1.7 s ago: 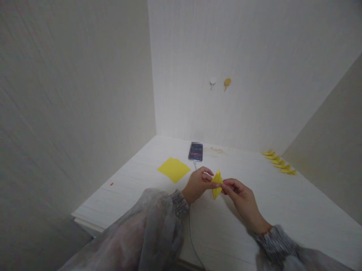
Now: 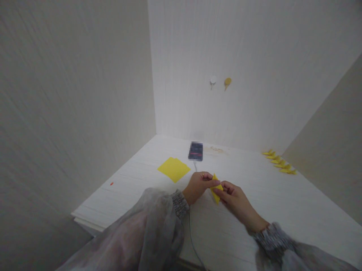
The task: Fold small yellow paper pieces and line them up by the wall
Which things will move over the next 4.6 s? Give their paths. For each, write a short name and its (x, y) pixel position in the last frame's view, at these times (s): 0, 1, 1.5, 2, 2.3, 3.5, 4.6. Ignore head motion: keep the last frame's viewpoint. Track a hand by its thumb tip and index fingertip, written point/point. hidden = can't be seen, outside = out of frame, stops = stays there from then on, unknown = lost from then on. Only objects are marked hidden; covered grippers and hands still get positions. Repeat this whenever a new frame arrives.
folded yellow origami paper: (217, 189) (216, 192) (218, 193) (220, 195) (222, 194) (219, 193) (223, 187)
left hand: (220, 182)/(217, 183) (213, 173)/(212, 183) (215, 174)/(216, 179) (219, 183)/(214, 183) (217, 177)/(215, 185) (222, 199)/(218, 187) (220, 187)/(222, 186)

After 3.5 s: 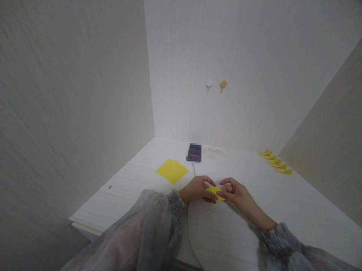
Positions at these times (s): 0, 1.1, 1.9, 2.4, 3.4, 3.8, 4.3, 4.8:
left hand: (219, 199)/(215, 187) (217, 187)/(218, 186) (217, 191)/(217, 187) (217, 190)/(216, 187) (217, 191)/(211, 185) stops
right hand: (218, 190)/(221, 185) (220, 192)/(219, 188) (219, 193)/(217, 191) (219, 191)/(217, 192) (217, 192)/(215, 194) (220, 188)/(217, 192) (219, 186)/(221, 192) (219, 185)/(220, 189)

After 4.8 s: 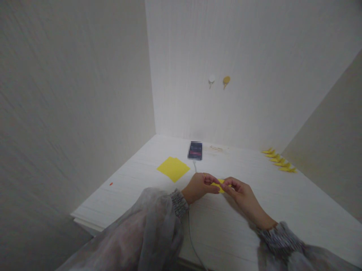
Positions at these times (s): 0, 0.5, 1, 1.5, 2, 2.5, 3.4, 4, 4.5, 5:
folded yellow origami paper: (221, 185) (221, 186) (222, 184) (223, 185) (224, 187) (224, 188) (219, 178) (220, 179) (216, 184) (216, 186)
left hand: (222, 191)/(220, 184) (222, 191)/(220, 184) (221, 190)/(218, 183) (222, 191)/(219, 183) (223, 190)/(218, 186) (224, 192)/(221, 185) (218, 181)/(214, 177) (220, 183)/(218, 181) (215, 176)/(214, 174) (217, 178)/(209, 172)
right hand: (222, 184)/(223, 188) (222, 184)/(223, 189) (224, 182)/(227, 173) (223, 184)/(224, 175) (222, 187)/(224, 180) (225, 187)/(225, 178) (223, 183)/(220, 183) (221, 180)/(216, 180) (217, 184)/(214, 184) (217, 186)/(214, 187)

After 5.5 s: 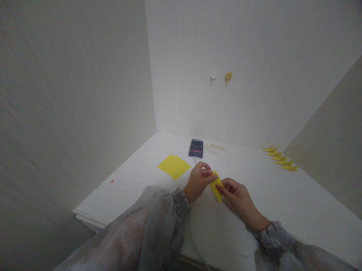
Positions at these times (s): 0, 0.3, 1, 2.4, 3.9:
left hand: (218, 177)/(210, 170) (218, 175)/(207, 168) (218, 174)/(206, 167) (217, 172)/(206, 163) (220, 190)/(215, 176)
right hand: (218, 185)/(218, 189) (220, 186)/(219, 178) (223, 187)/(216, 178) (221, 182)/(219, 182) (223, 191)/(222, 190)

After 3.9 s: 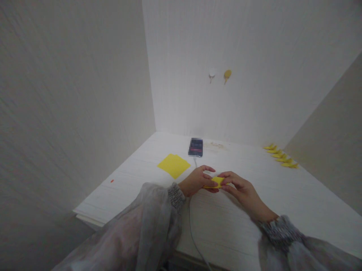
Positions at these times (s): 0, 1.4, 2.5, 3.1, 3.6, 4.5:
right hand: (223, 186)/(221, 186) (221, 183)/(222, 185) (219, 184)/(224, 186) (222, 180)/(221, 171) (222, 179)/(221, 173) (220, 184)/(221, 176)

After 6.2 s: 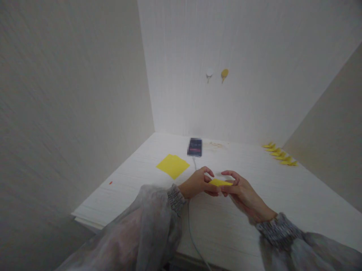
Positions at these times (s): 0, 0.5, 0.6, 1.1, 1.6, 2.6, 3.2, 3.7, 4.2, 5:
left hand: (220, 189)/(212, 176) (218, 188)/(211, 173) (217, 188)/(211, 173) (218, 190)/(211, 175) (217, 189)/(213, 175) (218, 185)/(216, 183) (218, 182)/(214, 178) (219, 185)/(214, 182) stops
right hand: (221, 187)/(222, 174) (223, 186)/(220, 171) (223, 186)/(219, 171) (221, 187)/(219, 170) (224, 187)/(222, 172) (219, 182)/(216, 179) (220, 182)/(218, 180) (218, 183)/(218, 182) stops

